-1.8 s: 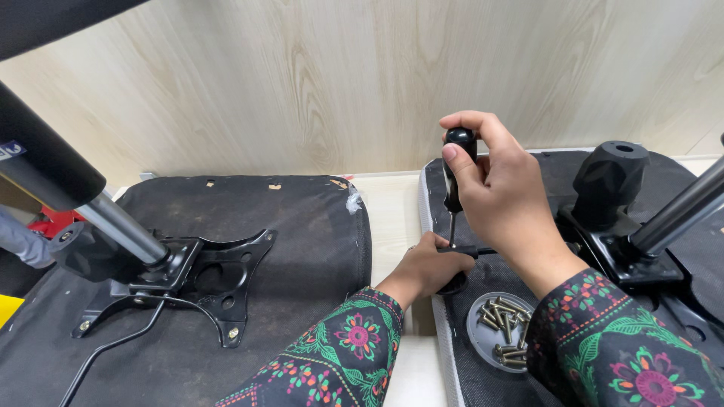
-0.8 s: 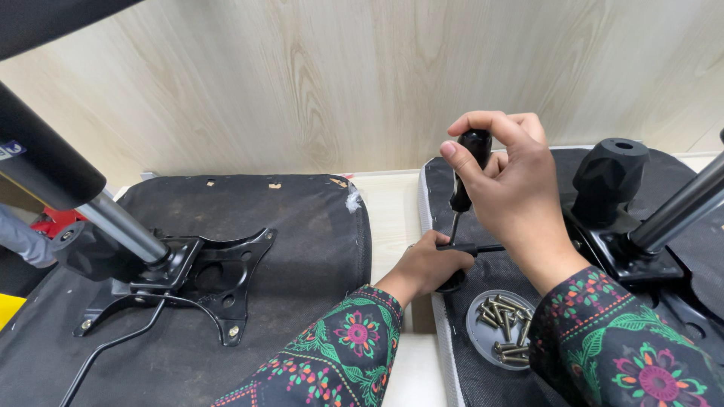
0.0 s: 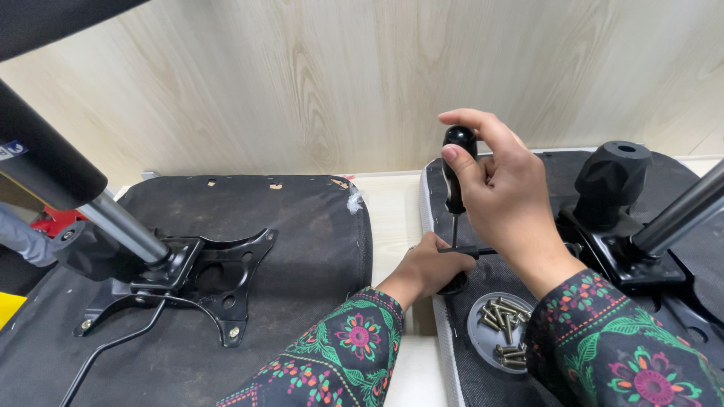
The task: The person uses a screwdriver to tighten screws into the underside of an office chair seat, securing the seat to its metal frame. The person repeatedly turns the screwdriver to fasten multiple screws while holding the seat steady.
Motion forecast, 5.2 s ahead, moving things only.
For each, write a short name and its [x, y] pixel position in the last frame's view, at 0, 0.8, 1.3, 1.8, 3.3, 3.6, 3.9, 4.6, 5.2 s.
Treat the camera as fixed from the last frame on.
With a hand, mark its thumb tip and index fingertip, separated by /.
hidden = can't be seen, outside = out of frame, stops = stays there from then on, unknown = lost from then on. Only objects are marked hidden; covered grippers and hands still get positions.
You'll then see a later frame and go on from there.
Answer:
left hand: [472, 265]/[447, 255] [472, 265]/[454, 248] [470, 267]/[446, 249] [471, 266]/[444, 250] [469, 264]/[455, 281] [470, 263]/[451, 278] [469, 263]/[454, 278] [465, 262]/[455, 277] [469, 264]/[447, 235]
right hand: [448, 151]/[449, 123] [452, 148]/[451, 122] [437, 158]/[436, 133] [440, 157]/[450, 134] [440, 168]/[448, 131] [426, 168]/[438, 144] [439, 155]/[444, 119] [446, 152]/[461, 130] [440, 154]/[451, 131]

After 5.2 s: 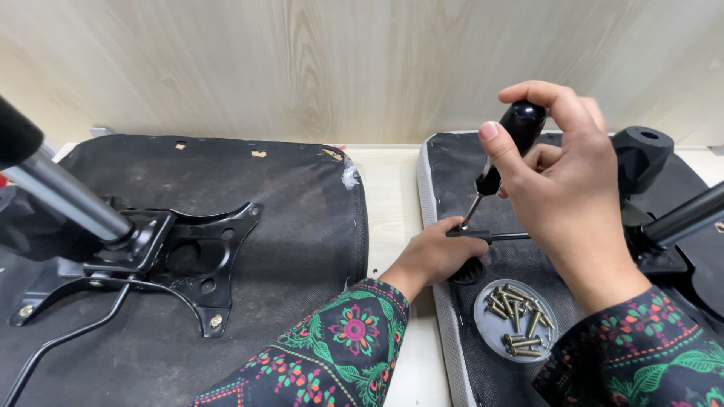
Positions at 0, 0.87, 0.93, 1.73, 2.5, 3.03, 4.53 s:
black-handled screwdriver: [497, 168] [472, 169] [469, 168] [473, 165] [457, 161] [457, 159] [484, 167]
left hand: [483, 248]/[453, 215] [487, 242]/[460, 219] [487, 241]/[459, 218] [487, 244]/[456, 219] [487, 240]/[455, 218] [486, 240]/[459, 214] [487, 245]/[470, 220]
right hand: [491, 127]/[504, 99] [457, 134]/[473, 112] [457, 136]/[471, 114] [465, 123]/[483, 104] [454, 117]/[469, 92] [451, 119]/[460, 94] [480, 124]/[507, 97]

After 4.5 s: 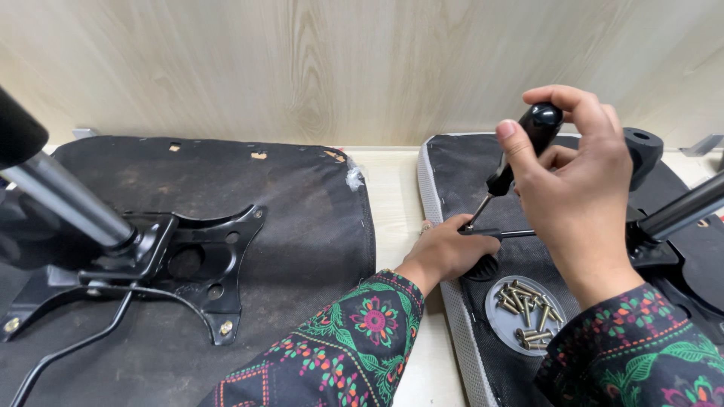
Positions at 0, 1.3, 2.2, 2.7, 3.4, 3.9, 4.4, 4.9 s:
black-handled screwdriver: [508, 168] [487, 149] [524, 169] [522, 180] [509, 164] [510, 161] [526, 169] [535, 172]
left hand: [496, 246]/[474, 222] [494, 251]/[455, 229] [495, 260]/[458, 234] [496, 252]/[467, 237] [489, 255]/[458, 233] stops
right hand: [506, 127]/[531, 102] [491, 108]/[504, 77] [521, 114]/[542, 93] [512, 152]/[523, 115] [516, 121]/[532, 95] [518, 110]/[539, 86] [524, 124]/[550, 96] [534, 130]/[549, 101]

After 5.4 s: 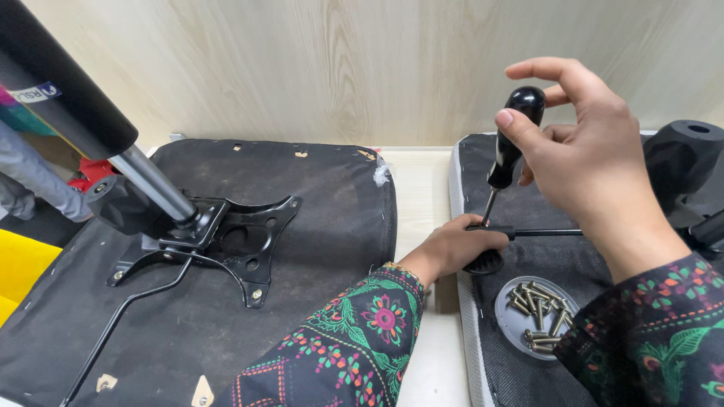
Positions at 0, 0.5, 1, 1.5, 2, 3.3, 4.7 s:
black-handled screwdriver: [507, 157] [508, 162] [511, 154] [516, 150] [529, 149] [520, 150] [526, 157]
right hand: [503, 114]/[512, 76] [489, 116]/[508, 99] [484, 120]/[507, 90] [508, 110]/[511, 79] [533, 105]/[541, 72] [517, 118]/[534, 75] [517, 124]/[537, 95]

